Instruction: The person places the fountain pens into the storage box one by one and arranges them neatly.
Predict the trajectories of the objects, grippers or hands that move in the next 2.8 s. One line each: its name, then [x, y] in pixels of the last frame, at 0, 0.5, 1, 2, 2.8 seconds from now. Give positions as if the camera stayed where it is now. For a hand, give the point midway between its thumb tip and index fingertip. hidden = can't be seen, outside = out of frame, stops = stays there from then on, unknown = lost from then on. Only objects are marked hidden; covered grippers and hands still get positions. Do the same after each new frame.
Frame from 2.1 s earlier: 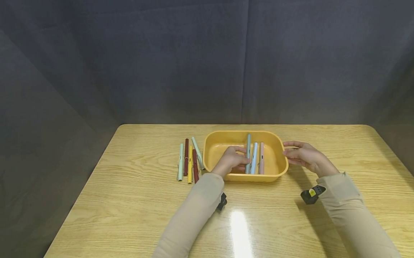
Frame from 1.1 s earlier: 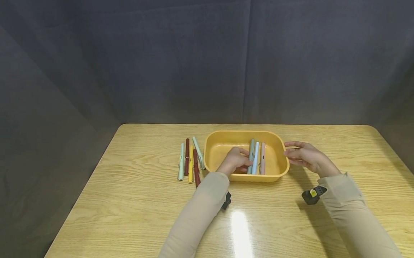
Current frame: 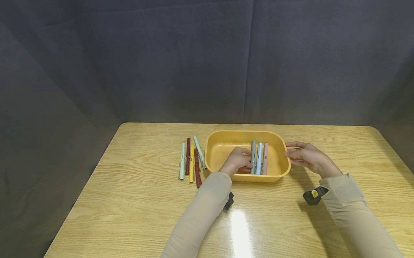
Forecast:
left hand: [251, 158] [251, 159] [251, 159] [249, 153] [244, 141]

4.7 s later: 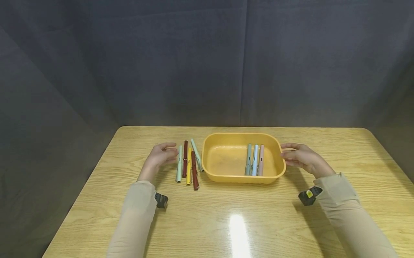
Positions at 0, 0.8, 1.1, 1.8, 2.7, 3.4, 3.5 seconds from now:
mint green fountain pen: [180, 163] [180, 163] [180, 163] [180, 163] [176, 161] [173, 151] [173, 150]
left hand: [179, 147] [180, 155] [182, 157] [184, 159] [180, 157] [176, 148] [176, 147]

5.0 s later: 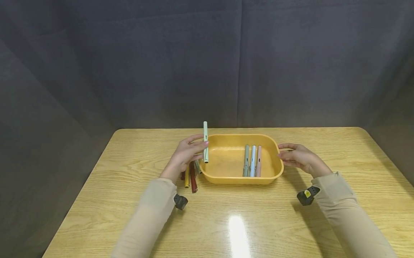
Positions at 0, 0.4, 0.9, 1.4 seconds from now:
mint green fountain pen: [206, 142] [215, 143] [221, 144] [230, 147]
left hand: [207, 139] [216, 140] [221, 143] [229, 146]

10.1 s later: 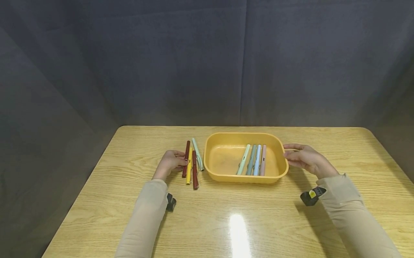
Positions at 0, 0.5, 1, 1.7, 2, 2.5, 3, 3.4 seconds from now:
dark red fountain pen: [186, 159] [186, 160] [187, 159] [186, 159] [184, 157] [181, 150] [192, 140] [206, 141]
left hand: [188, 157] [188, 157] [189, 158] [189, 158] [188, 155] [186, 148] [195, 139] [209, 140]

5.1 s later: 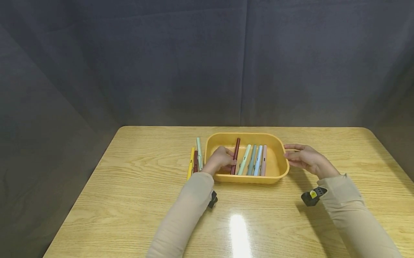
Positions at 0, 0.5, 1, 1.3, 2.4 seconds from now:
left hand: [235, 159] [237, 161] [239, 161] [239, 161] [225, 142]

